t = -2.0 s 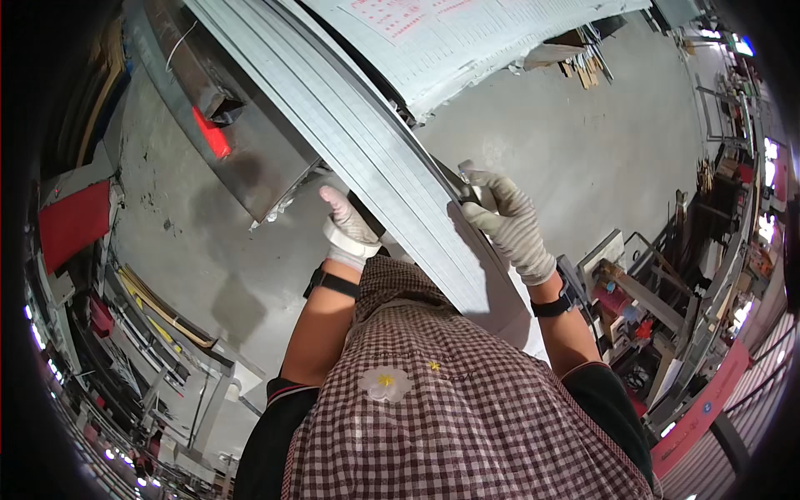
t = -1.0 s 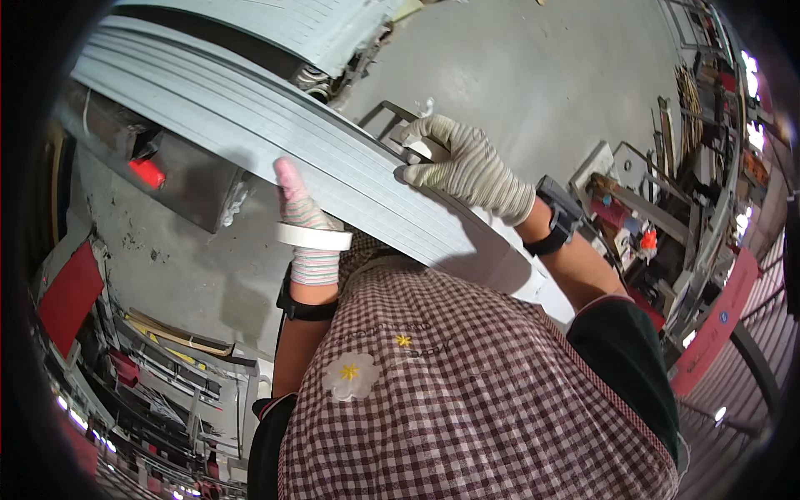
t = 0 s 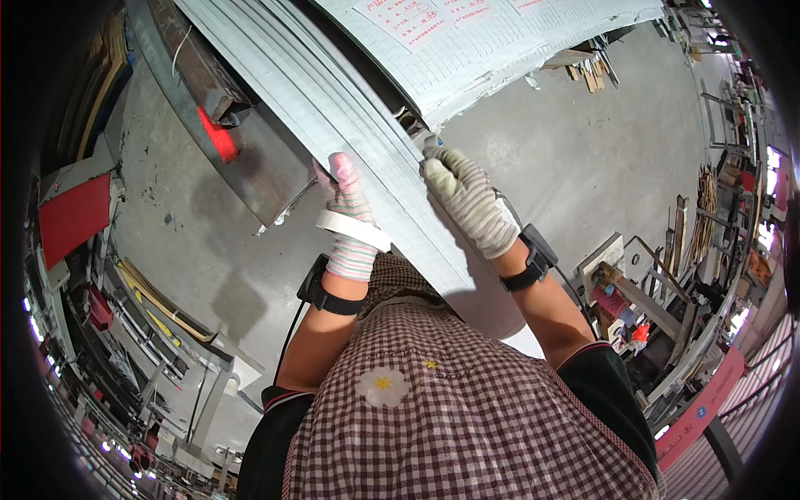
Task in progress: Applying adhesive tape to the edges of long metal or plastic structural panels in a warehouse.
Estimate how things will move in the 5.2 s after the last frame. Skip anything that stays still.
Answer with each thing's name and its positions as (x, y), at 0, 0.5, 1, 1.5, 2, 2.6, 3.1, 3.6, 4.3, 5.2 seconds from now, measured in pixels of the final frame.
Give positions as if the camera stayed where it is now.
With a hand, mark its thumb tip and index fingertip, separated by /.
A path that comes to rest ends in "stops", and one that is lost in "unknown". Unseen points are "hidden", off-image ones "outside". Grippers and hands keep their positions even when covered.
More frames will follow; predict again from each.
bundle of long pale panels: (356, 137) (376, 145) (396, 165) (396, 165) (377, 139) (383, 138) (366, 112) (410, 177) (427, 207) (451, 266)
white tape roll with blue core: (432, 146) (456, 136) (480, 126) (434, 178) (451, 131) hidden hidden hidden hidden (388, 162)
left hand: (338, 156)/(340, 145) (381, 155)/(357, 143) (389, 181)/(328, 159) (329, 227)/(332, 229) (370, 189)/(383, 176) (380, 181)/(379, 175) (414, 191)/(412, 162) (393, 162)/(355, 121) (390, 149)/(336, 139) (388, 221)/(376, 199)
right hand: (426, 168)/(424, 161) (436, 171)/(431, 163) (483, 146)/(480, 116) (425, 188)/(425, 170) (394, 210)/(426, 147) (391, 219)/(423, 150) (408, 237)/(401, 202) (451, 146)/(448, 146) (418, 189)/(425, 156) (408, 222)/(349, 215)

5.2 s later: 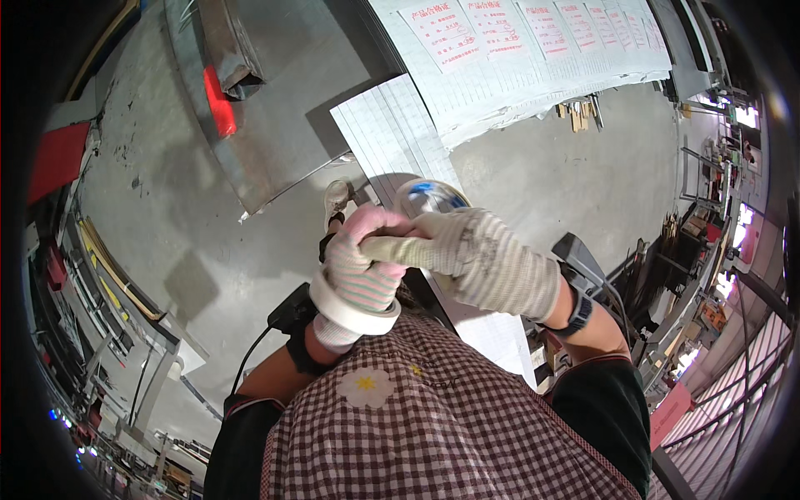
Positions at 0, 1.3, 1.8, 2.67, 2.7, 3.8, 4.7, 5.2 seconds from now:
bundle of long pale panels: (469, 306) (469, 306) (405, 176) (446, 197) (444, 195) (509, 319) (312, 358) (327, 357)
white tape roll with blue core: (430, 200) (466, 146) (470, 156) hidden hidden (491, 399) (362, 374) (354, 318)
left hand: (407, 250)/(398, 227) (367, 185)/(373, 175) (394, 164)/(395, 160) (428, 185)/(436, 131) (430, 187)/(437, 132) (439, 288)/(500, 279) (319, 362)/(293, 283) (319, 374)/(306, 341)
right hand: (430, 256)/(379, 243) (404, 221)/(428, 161) (390, 231)/(412, 171) (456, 152)/(454, 149) (456, 147)/(456, 145) (492, 398)/(482, 395) (319, 346)/(338, 305) (356, 327)/(353, 311)

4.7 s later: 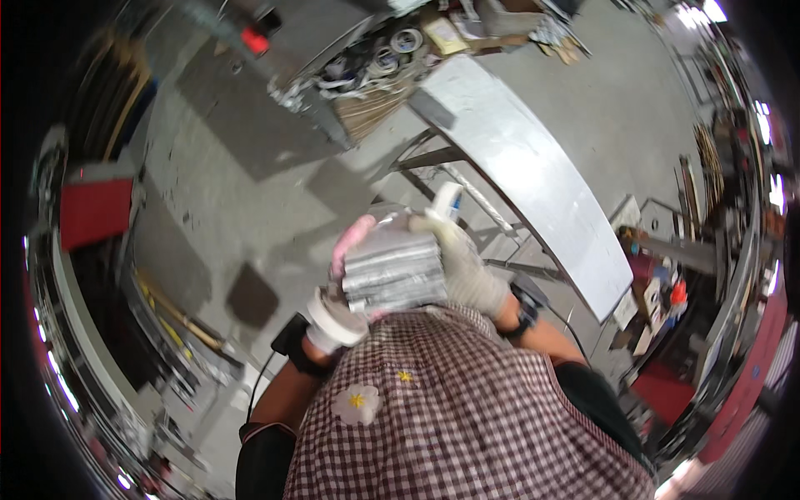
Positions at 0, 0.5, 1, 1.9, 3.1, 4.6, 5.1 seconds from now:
bundle of long pale panels: (394, 265) (396, 297) (376, 305) (579, 178) (337, 22) outside outside
white tape roll with blue core: (446, 201) (435, 238) (396, 235) hidden (442, 39) hidden (477, 5)
left hand: (405, 307)/(363, 228) (407, 322)/(386, 280) (389, 319)/(369, 266) (436, 112)/(480, 81) (301, 51)/(342, 50) (333, 69)/(337, 46) outside
right hand: (402, 289)/(411, 227) (436, 269)/(429, 259) (395, 258)/(394, 244) (682, 270)/(684, 252) (392, 62)/(419, 59) (555, 164)/(550, 169) (458, 14)/(458, 14)

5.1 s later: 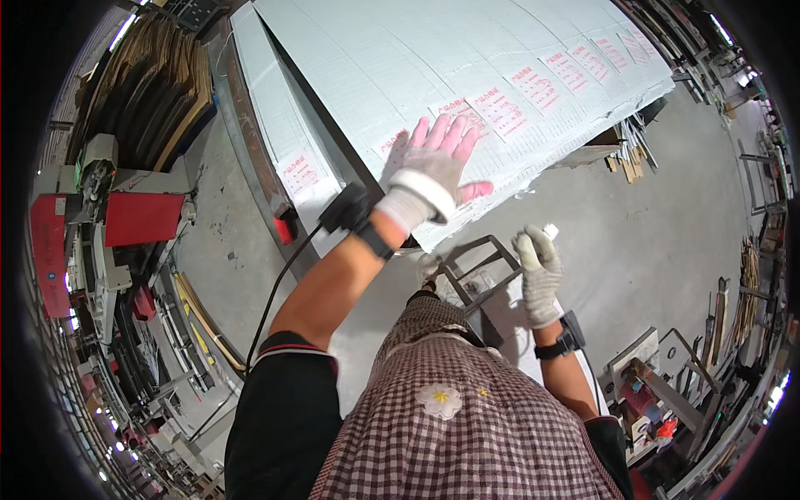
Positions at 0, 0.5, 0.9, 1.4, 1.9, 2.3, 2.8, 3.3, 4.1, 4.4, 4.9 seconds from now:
bundle of long pale panels: (344, 100) (338, 98) (364, 113) (405, 182) (401, 188) (401, 188) (416, 190) (421, 195) (418, 185) (445, 237) (445, 237)
white tape roll with blue core: (546, 235) hidden hidden hidden (456, 254) (513, 240) (502, 228) (396, 270) hidden hidden (522, 255)
left hand: (486, 183)/(471, 126) (393, 169)/(366, 180) (404, 160)/(371, 170) (449, 232)/(429, 225) (488, 288)/(478, 272) (395, 291)/(396, 293) (434, 250)/(461, 245) (410, 258)/(430, 249) (479, 283)/(479, 251) (427, 237)/(401, 220) (433, 275)/(417, 262)
right hand: (523, 240)/(523, 231) (485, 187)/(469, 184) (479, 183)/(463, 183) (494, 285)/(499, 251) (470, 337)/(475, 237) (493, 248)/(503, 236) (445, 294)/(467, 238) (442, 287)/(468, 233) (496, 239)/(502, 241) (501, 230)/(500, 224) (530, 293)/(509, 265)

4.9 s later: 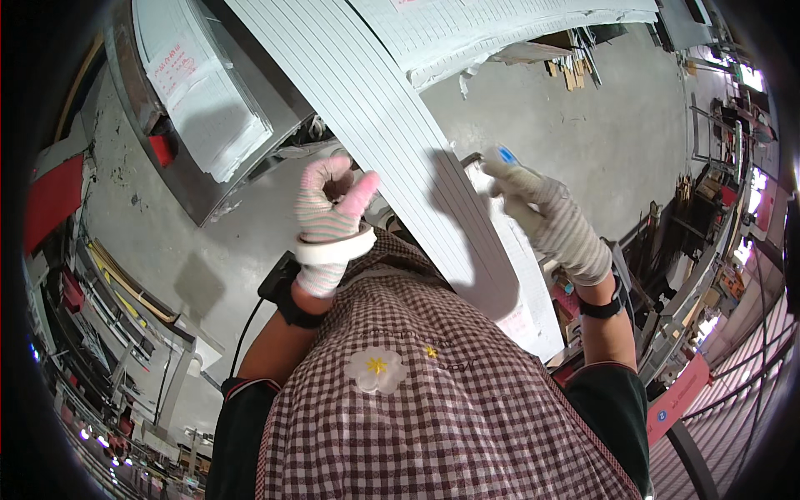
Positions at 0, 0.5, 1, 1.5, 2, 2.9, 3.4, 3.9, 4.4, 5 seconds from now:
bundle of long pale panels: (381, 137) (381, 137) (382, 110) (359, 82) (383, 103) (411, 158) (436, 194) (440, 226) (392, 130) (395, 127)
white tape roll with blue core: (502, 160) (486, 132) (474, 114) (399, 155) (426, 147) (460, 138) (467, 142) (414, 161) (455, 97) (351, 180)
left hand: (376, 185)/(351, 169) (355, 173)/(359, 175) (417, 100)/(431, 95) (396, 151)/(392, 135) (418, 176)/(428, 145) (387, 161)/(361, 149) (404, 145)/(375, 129) (341, 194)/(342, 195) (365, 129)/(379, 123) (359, 165)/(373, 150)
right hand: (506, 208)/(483, 171) (429, 130)/(439, 115) (387, 186)/(405, 116) (383, 170)/(396, 114) (451, 136)/(456, 141) (474, 170)/(457, 166) (472, 151)/(455, 145) (417, 172)/(397, 164) (380, 175)/(406, 124) (372, 171)/(400, 114)

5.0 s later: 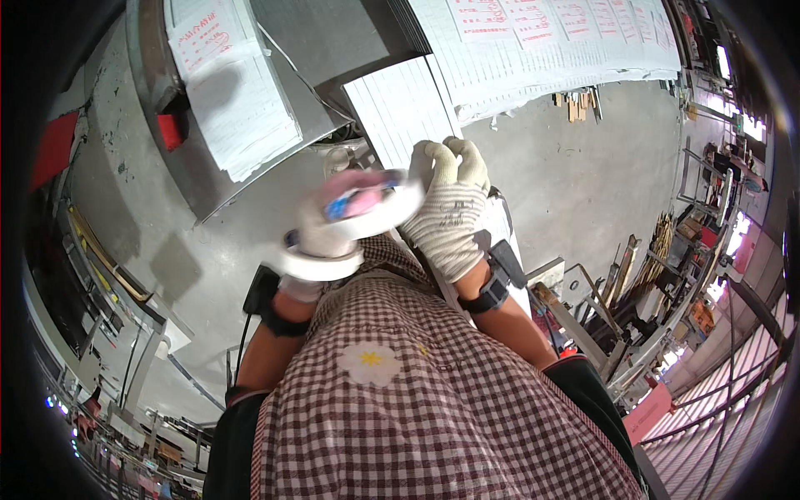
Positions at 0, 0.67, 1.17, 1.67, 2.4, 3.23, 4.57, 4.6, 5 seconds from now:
bundle of long pale panels: (422, 156) (456, 228) (457, 231) (482, 273) (421, 438) (416, 430) (498, 310) (503, 302) (465, 269)
white tape roll with blue core: (370, 203) hidden hidden hidden hidden (478, 353) hidden hidden hidden
left hand: (385, 192)/(400, 177) (427, 196)/(443, 170) (418, 187)/(437, 158) (464, 345)/(506, 329) (395, 425)/(391, 386) (373, 473)/(380, 449) (399, 368)/(394, 340) (410, 369)/(407, 342) (445, 323)/(445, 309)
right hand: (391, 195)/(429, 143) (447, 153)/(451, 148) (474, 137)/(483, 119) (530, 403)/(533, 396) (436, 459)/(451, 418) (412, 378)/(417, 362) (574, 365)/(574, 337) (604, 374)/(607, 348) (578, 367)/(575, 347)

